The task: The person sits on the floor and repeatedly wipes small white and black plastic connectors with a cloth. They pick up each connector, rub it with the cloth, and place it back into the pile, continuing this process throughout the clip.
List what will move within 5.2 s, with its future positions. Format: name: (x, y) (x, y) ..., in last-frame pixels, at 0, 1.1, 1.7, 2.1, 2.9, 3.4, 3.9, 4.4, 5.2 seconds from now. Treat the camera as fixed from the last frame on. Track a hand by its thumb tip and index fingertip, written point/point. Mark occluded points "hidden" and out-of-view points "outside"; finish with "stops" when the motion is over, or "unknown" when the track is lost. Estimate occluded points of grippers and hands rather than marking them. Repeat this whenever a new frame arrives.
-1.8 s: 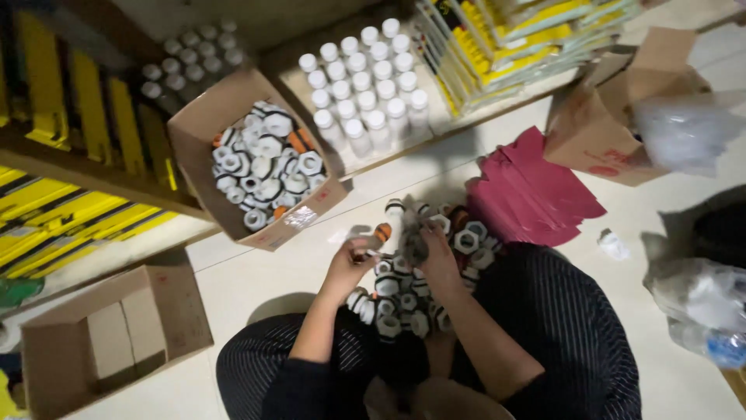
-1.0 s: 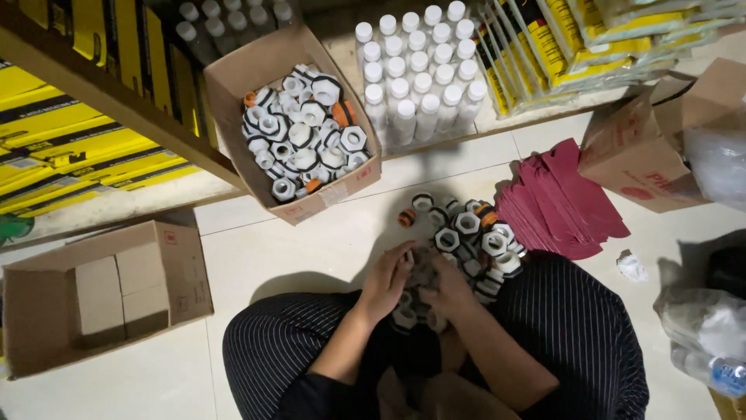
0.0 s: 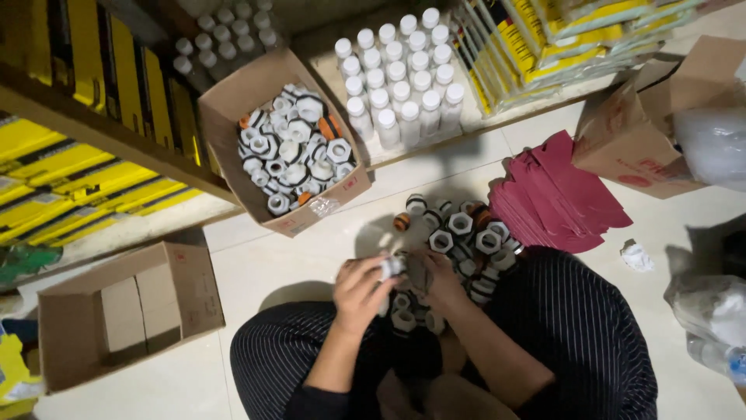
grey wiping cloth: (416, 270) (412, 234) (418, 274) (416, 263) (420, 267) (456, 237) (415, 254) (417, 271) (408, 248)
orange and black connector: (402, 222) hidden (398, 279) (397, 272) (401, 272) (298, 155) stops
white and black connector: hidden hidden hidden hidden hidden hidden (377, 256) (409, 291) (391, 260)
left hand: (400, 276)/(387, 275) (382, 234)/(389, 236) (380, 270)/(385, 249) (385, 261)/(398, 259) (409, 277)/(393, 279) (403, 276)/(389, 250) (370, 250)/(371, 239) (410, 284)/(414, 268) (372, 246)/(386, 235)
right hand: (421, 249)/(405, 254) (405, 252)/(406, 225) (417, 249)/(410, 270) (396, 257)/(426, 251) (416, 249)/(412, 259) (471, 220)/(448, 226) (407, 264)/(415, 242) (435, 249)/(431, 244) (399, 263)/(417, 244)

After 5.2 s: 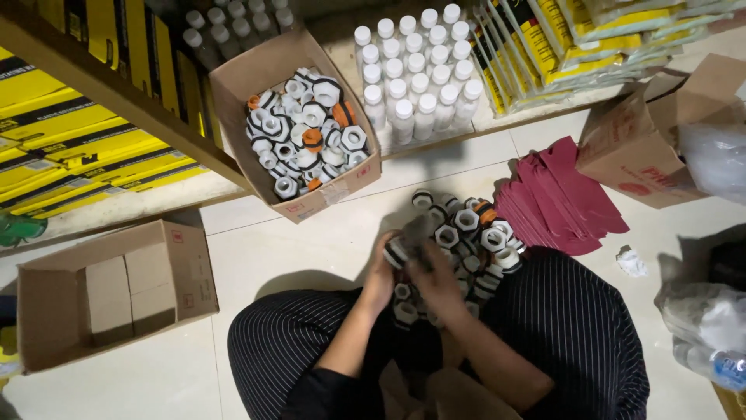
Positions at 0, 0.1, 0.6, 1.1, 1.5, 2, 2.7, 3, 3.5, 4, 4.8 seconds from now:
grey wiping cloth: (417, 239) (398, 252) (407, 262) (426, 257) (418, 254) (427, 270) (441, 251) (442, 239) (440, 236) (408, 264) (433, 249)
white and black connector: (396, 252) (374, 253) (391, 264) (386, 250) (403, 247) (405, 258) (265, 178) hidden hidden hidden hidden
white and black connector: hidden hidden hidden hidden hidden hidden (377, 281) (377, 281) (383, 273) (390, 266) (388, 245)
left hand: (378, 237)/(392, 227) (367, 238)/(383, 225) (397, 234)/(396, 232) (372, 240)/(381, 231) (394, 231)/(402, 234) (405, 269)/(403, 238) (262, 184)/(245, 155) (382, 263)/(366, 259) (394, 257)/(386, 247) (387, 232)/(381, 257) (370, 234)/(388, 230)
right hand: (409, 253)/(425, 236) (394, 272)/(399, 248) (401, 274)/(402, 264) (432, 238)/(431, 243) (416, 257)/(416, 241) (414, 261)/(415, 258) (457, 239)/(442, 243) (451, 229)/(444, 235) (449, 232)/(444, 240) (403, 271)/(398, 265) (444, 240)/(441, 248)

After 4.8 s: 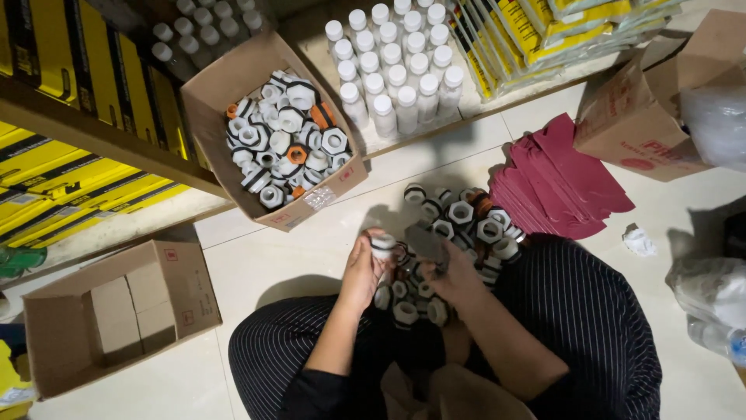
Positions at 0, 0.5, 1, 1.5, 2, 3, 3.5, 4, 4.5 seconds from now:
grey wiping cloth: (427, 246) (408, 253) (419, 245) (413, 255) (441, 244) (412, 256) (412, 265) stops
white and black connector: (381, 245) (393, 247) (391, 247) (393, 261) (247, 104) stops
white and black connector: hidden hidden hidden hidden hidden (387, 255) (394, 265) (405, 249) (378, 252)
left hand: (361, 236)/(380, 230) (380, 247)/(387, 237) (385, 243)/(389, 230) (376, 247)/(378, 240) (276, 139)/(229, 146) (377, 241)/(381, 262) (395, 263)/(399, 252) (395, 262)/(394, 237) (399, 266)/(386, 235)
right hand: (437, 236)/(435, 245) (404, 253)/(410, 243) (399, 241)/(434, 229) (398, 260)/(416, 238) (440, 226)/(445, 243) (408, 262)/(411, 244) (407, 273)/(416, 252) (414, 253)/(407, 256) (412, 257)/(404, 269)

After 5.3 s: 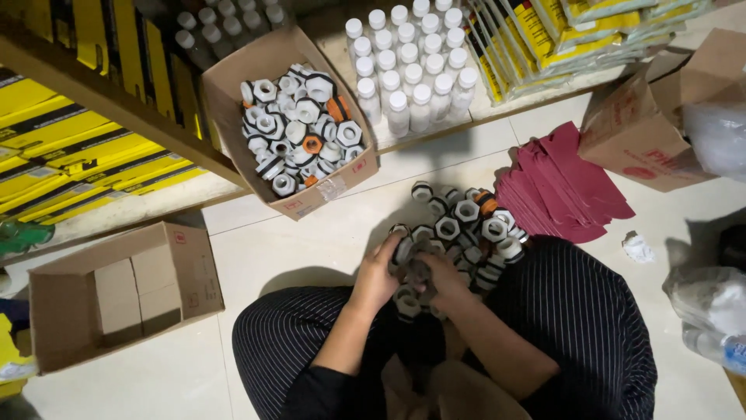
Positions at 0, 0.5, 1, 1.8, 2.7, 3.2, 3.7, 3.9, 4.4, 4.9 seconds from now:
grey wiping cloth: (420, 268) (421, 241) (409, 251) (431, 249) (411, 262) (413, 258) (412, 256) (421, 250) (444, 235) (438, 236)
white and black connector: (402, 250) (391, 252) (388, 262) (401, 254) (387, 247) (381, 244) (389, 255) (372, 241) (292, 173) (292, 173)
orange and black connector: hidden hidden hidden (373, 257) (373, 257) (373, 257) (373, 257) (373, 257) (373, 257) (393, 248)
left hand: (403, 265)/(403, 231) (381, 249)/(395, 226) (383, 264)/(385, 253) (419, 256)/(416, 236) (410, 276)/(410, 268) (385, 244)/(390, 255) (401, 257)/(404, 264) (375, 236)/(386, 241) (371, 239)/(359, 214) (388, 239)/(398, 238)
right hand: (416, 253)/(414, 257) (402, 235)/(428, 224) (400, 250)/(416, 233) (419, 250)/(432, 235) (403, 265)/(412, 240) (403, 265)/(413, 239) (403, 261)/(416, 236) (406, 252)/(419, 234) (435, 231)/(445, 229) (427, 226)/(446, 214)

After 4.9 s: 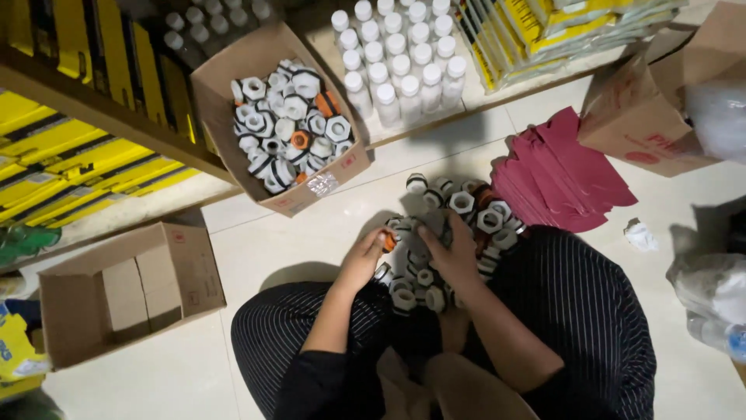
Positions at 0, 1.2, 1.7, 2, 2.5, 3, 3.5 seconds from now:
grey wiping cloth: (429, 230) (410, 239) (419, 251) (422, 266) (418, 241) (417, 237) (436, 227)
orange and black connector: (386, 241) hidden (400, 247) (406, 245) (394, 235) (385, 238) (276, 142)
left hand: (380, 233)/(392, 231) (379, 238)/(394, 230) (397, 244)/(394, 258) (403, 246)/(405, 250) (389, 244)/(396, 239) (387, 241)/(393, 237) (312, 182)/(274, 150)
right hand: (416, 220)/(438, 206) (396, 234)/(422, 215) (432, 242)/(410, 249) (407, 255)/(419, 267) (404, 227)/(426, 216) (406, 240)/(420, 216) (436, 218)/(434, 218)

